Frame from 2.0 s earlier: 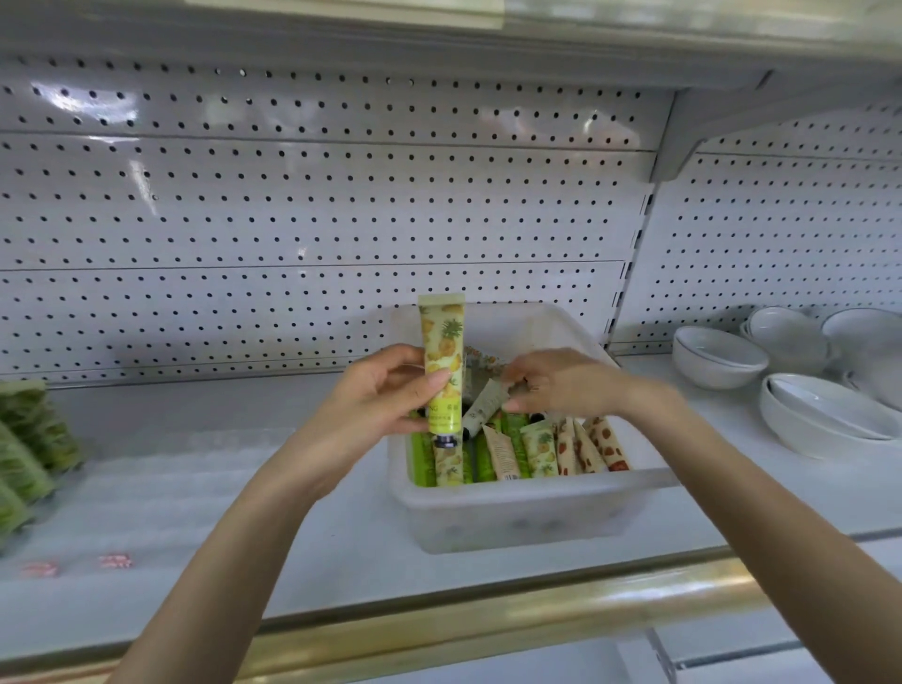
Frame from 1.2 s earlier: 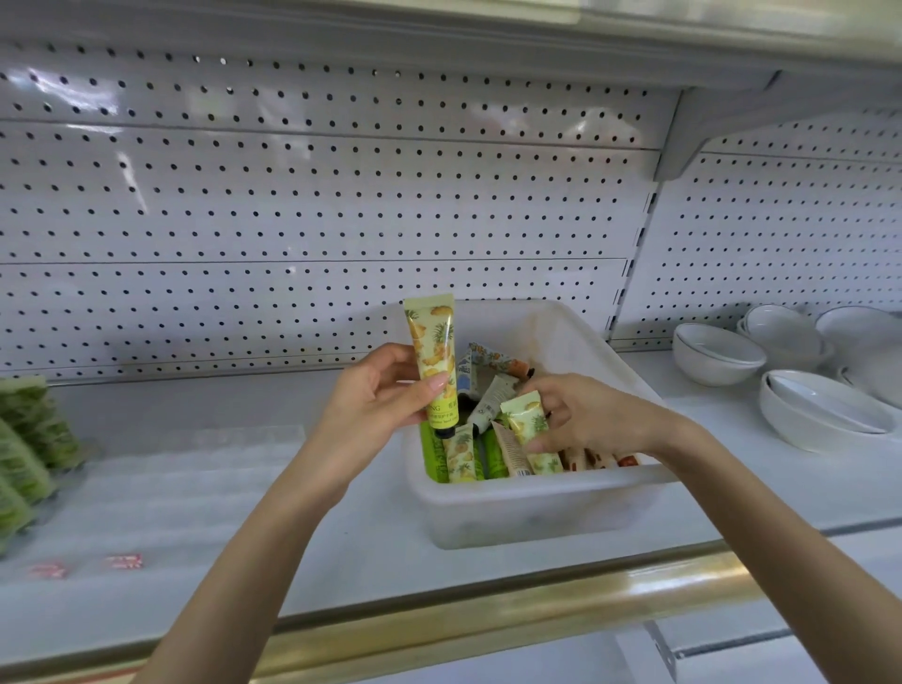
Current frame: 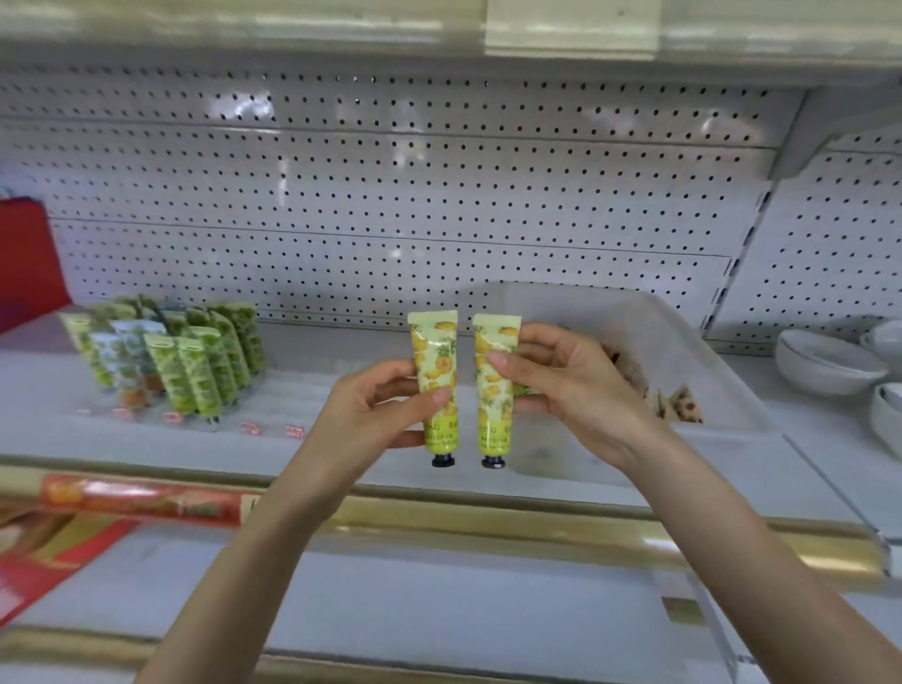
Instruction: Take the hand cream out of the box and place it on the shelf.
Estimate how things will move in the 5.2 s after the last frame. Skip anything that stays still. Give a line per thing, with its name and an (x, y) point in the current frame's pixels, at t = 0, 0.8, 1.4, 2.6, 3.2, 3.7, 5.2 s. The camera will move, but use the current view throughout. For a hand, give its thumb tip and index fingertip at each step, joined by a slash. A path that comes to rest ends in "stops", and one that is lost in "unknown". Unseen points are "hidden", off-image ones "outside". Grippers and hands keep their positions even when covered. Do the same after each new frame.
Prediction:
yellow pineapple hand cream tube: (437, 385) (195, 361) (64, 338) (2, 322) (57, 344) (71, 353) (36, 338)
yellow pineapple hand cream tube: (495, 388) (231, 363) (129, 331) (24, 281) (79, 316) (100, 341) (114, 353)
left hand: (447, 392)/(449, 372) (183, 366)/(185, 349) (31, 345)/(67, 325) outside (23, 349)/(33, 329) (34, 358)/(50, 335) (13, 346)/(24, 328)
right hand: (491, 364)/(481, 342) (220, 334)/(234, 321) (115, 302)/(139, 293) (19, 260)/(20, 249) (64, 301)/(68, 287) (86, 323)/(89, 309) outside

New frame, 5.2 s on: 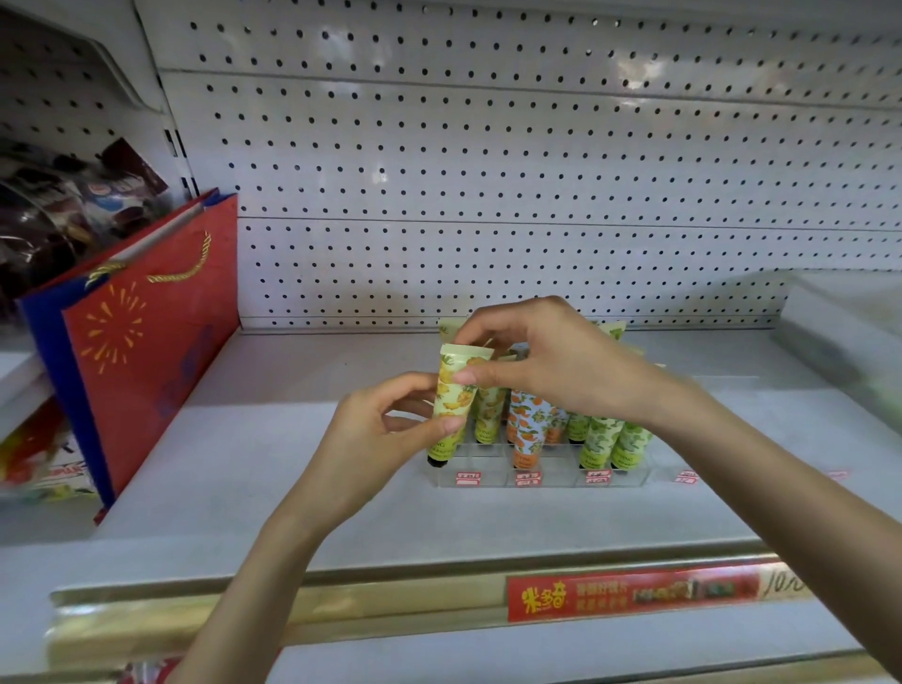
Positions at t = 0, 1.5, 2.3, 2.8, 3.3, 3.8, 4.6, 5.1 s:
yellow pineapple hand cream tube: (454, 402) (456, 423) (448, 419) stops
left hand: (459, 420)/(463, 392) (428, 470)/(397, 383) (552, 394)/(498, 297) outside/(770, 348) outside outside outside outside
right hand: (450, 375)/(448, 364) (444, 375)/(447, 371) (710, 418)/(717, 324) outside outside outside outside outside

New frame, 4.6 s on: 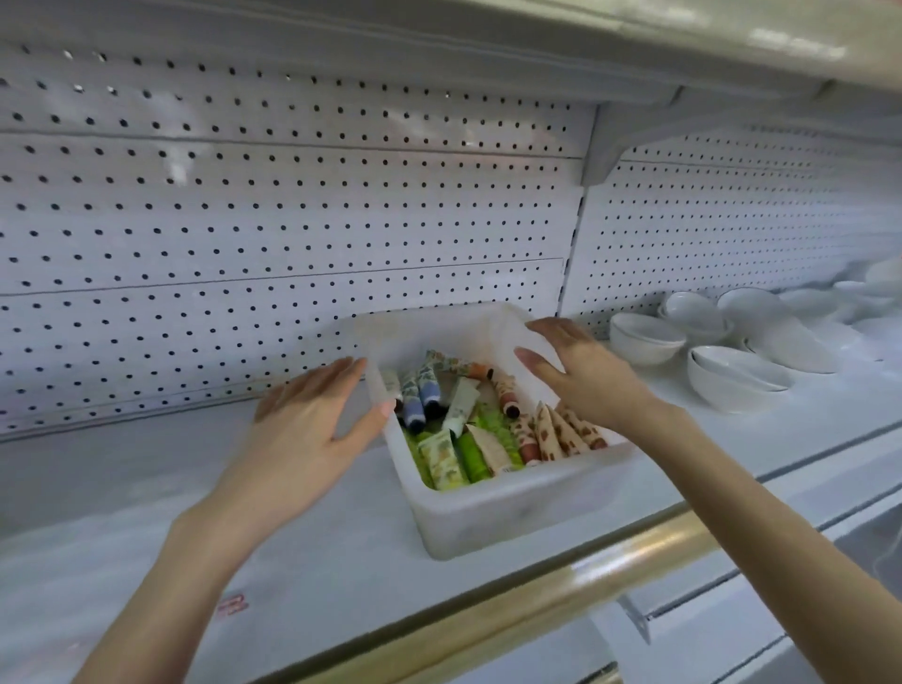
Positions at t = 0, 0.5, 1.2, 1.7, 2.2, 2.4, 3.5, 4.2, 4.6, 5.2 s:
yellow pineapple hand cream tube: (443, 461) (443, 461) (439, 446) (462, 330) (423, 333) (421, 335) (391, 346) (325, 393) (115, 457) outside
blueberry hand cream tube: (461, 406) (461, 406) (461, 406) (461, 406) (461, 406) (460, 406) (454, 389) (460, 333) (328, 368) outside
left hand: (388, 406)/(365, 346) (447, 393)/(398, 349) (407, 371)/(376, 336) (445, 353)/(445, 348) (422, 362)/(410, 347) (421, 364)/(408, 350) (401, 373)/(392, 359) (366, 410)/(336, 384) (166, 475)/(160, 435) outside
right hand: (518, 347)/(523, 320) (487, 371)/(471, 345) (432, 452)/(417, 412) (464, 318)/(465, 310) (439, 381)/(457, 368) (439, 407)/(463, 371) (448, 391)/(438, 370) (449, 325)/(433, 312) (318, 342)/(309, 316) outside

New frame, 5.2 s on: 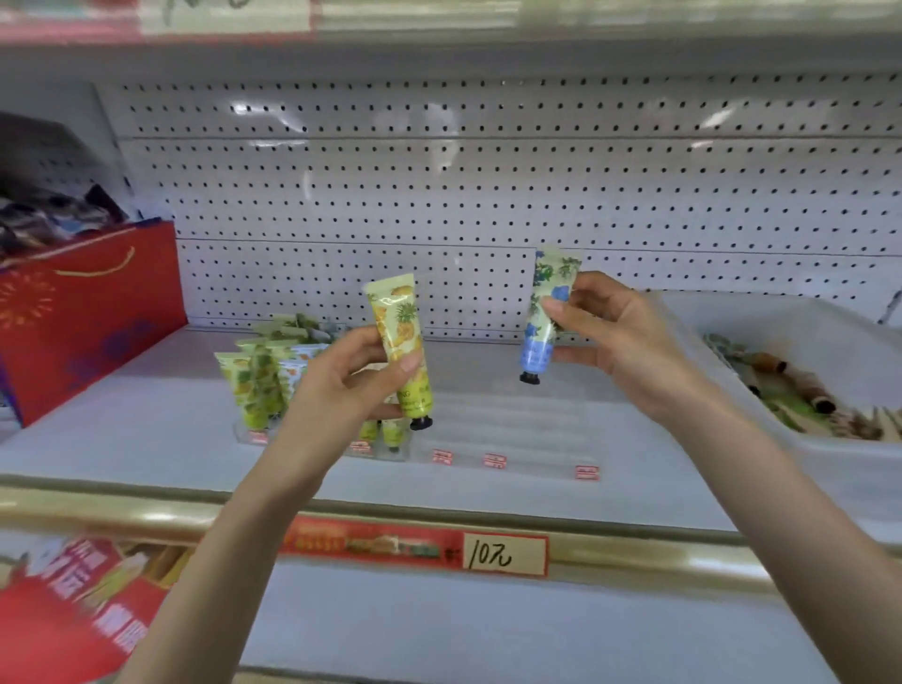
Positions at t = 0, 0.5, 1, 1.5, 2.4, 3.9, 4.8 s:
yellow pineapple hand cream tube: (403, 350) (336, 343) (338, 323) (324, 326) (227, 328) (271, 389) (279, 395)
blueberry hand cream tube: (545, 316) (464, 345) (447, 360) stops
left hand: (415, 355)/(419, 337) (345, 349)/(353, 331) (353, 336)/(354, 310) (332, 346)/(332, 321) (190, 351)/(197, 326) (151, 415)/(185, 357) (411, 422)/(402, 334)
right hand: (545, 303)/(544, 293) (464, 341)/(471, 340) (445, 360)/(453, 349) (447, 327)/(454, 327) (202, 314)/(221, 303) (245, 354)/(266, 339) (570, 461)/(615, 375)

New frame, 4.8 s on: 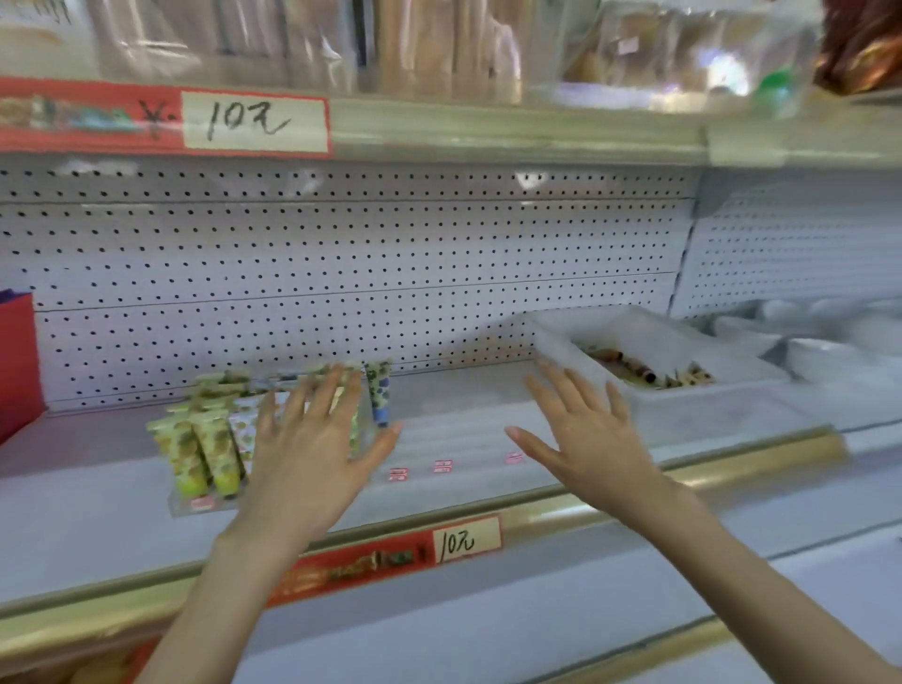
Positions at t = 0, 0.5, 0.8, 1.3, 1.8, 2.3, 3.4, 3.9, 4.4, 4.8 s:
light blue orange-print hand cream tube: hidden (600, 350) (600, 350) (600, 350) (600, 350) (588, 350) (645, 282) (630, 307) (622, 314) (619, 318)
beige and red strawberry hand cream tube: hidden hidden hidden (646, 393) (646, 393) (646, 393) (646, 393) (638, 394) (642, 370) (639, 325)
left hand: (397, 425)/(358, 366) (567, 446)/(509, 416) (601, 384)/(552, 347) (612, 350)/(575, 326) (617, 331)/(590, 306) (607, 334)/(581, 316) (657, 289)/(645, 276) (638, 312)/(625, 303) (621, 314)/(621, 306) (621, 316)/(609, 310)
right hand: (514, 427)/(523, 370) (672, 431)/(672, 418) (677, 393)/(679, 357) (704, 333)/(710, 312) (636, 320)/(627, 299) (606, 357)/(592, 348) (646, 315)/(637, 302) (640, 406)/(621, 383) (643, 371)/(624, 367) (646, 323)/(623, 319)

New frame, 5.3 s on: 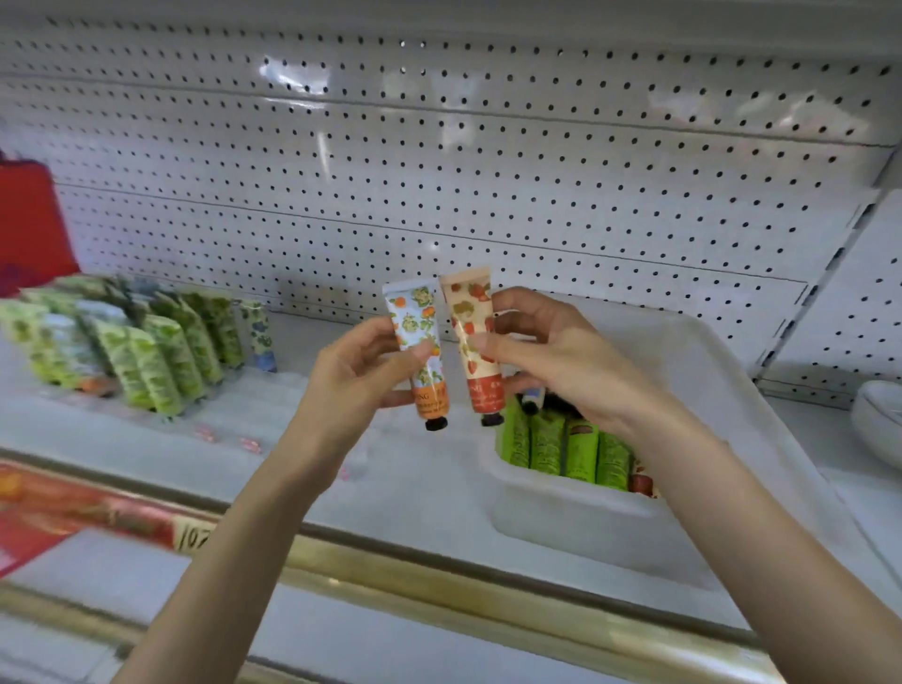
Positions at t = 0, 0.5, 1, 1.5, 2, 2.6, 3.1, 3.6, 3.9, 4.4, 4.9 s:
light blue orange-print hand cream tube: (420, 353) (233, 336) (32, 305) (25, 276) (6, 270) outside outside outside outside outside outside
beige and red strawberry hand cream tube: (476, 346) (343, 350) (250, 316) (306, 314) (302, 338) (303, 336) (308, 339) (306, 341) (214, 312) stops
left hand: (427, 344)/(432, 329) (246, 326)/(256, 317) (67, 300)/(73, 287) (50, 277)/(67, 258) (53, 278)/(40, 255) outside/(18, 246) outside outside/(3, 261) outside/(27, 289) outside outside
right hand: (468, 333)/(473, 317) (338, 341)/(338, 320) (255, 312)/(262, 295) (310, 317)/(311, 305) (303, 342)/(306, 328) (303, 344)/(311, 327) (303, 338)/(321, 329) (301, 341)/(321, 328) (191, 250)/(192, 240) outside (22, 303)/(20, 288)

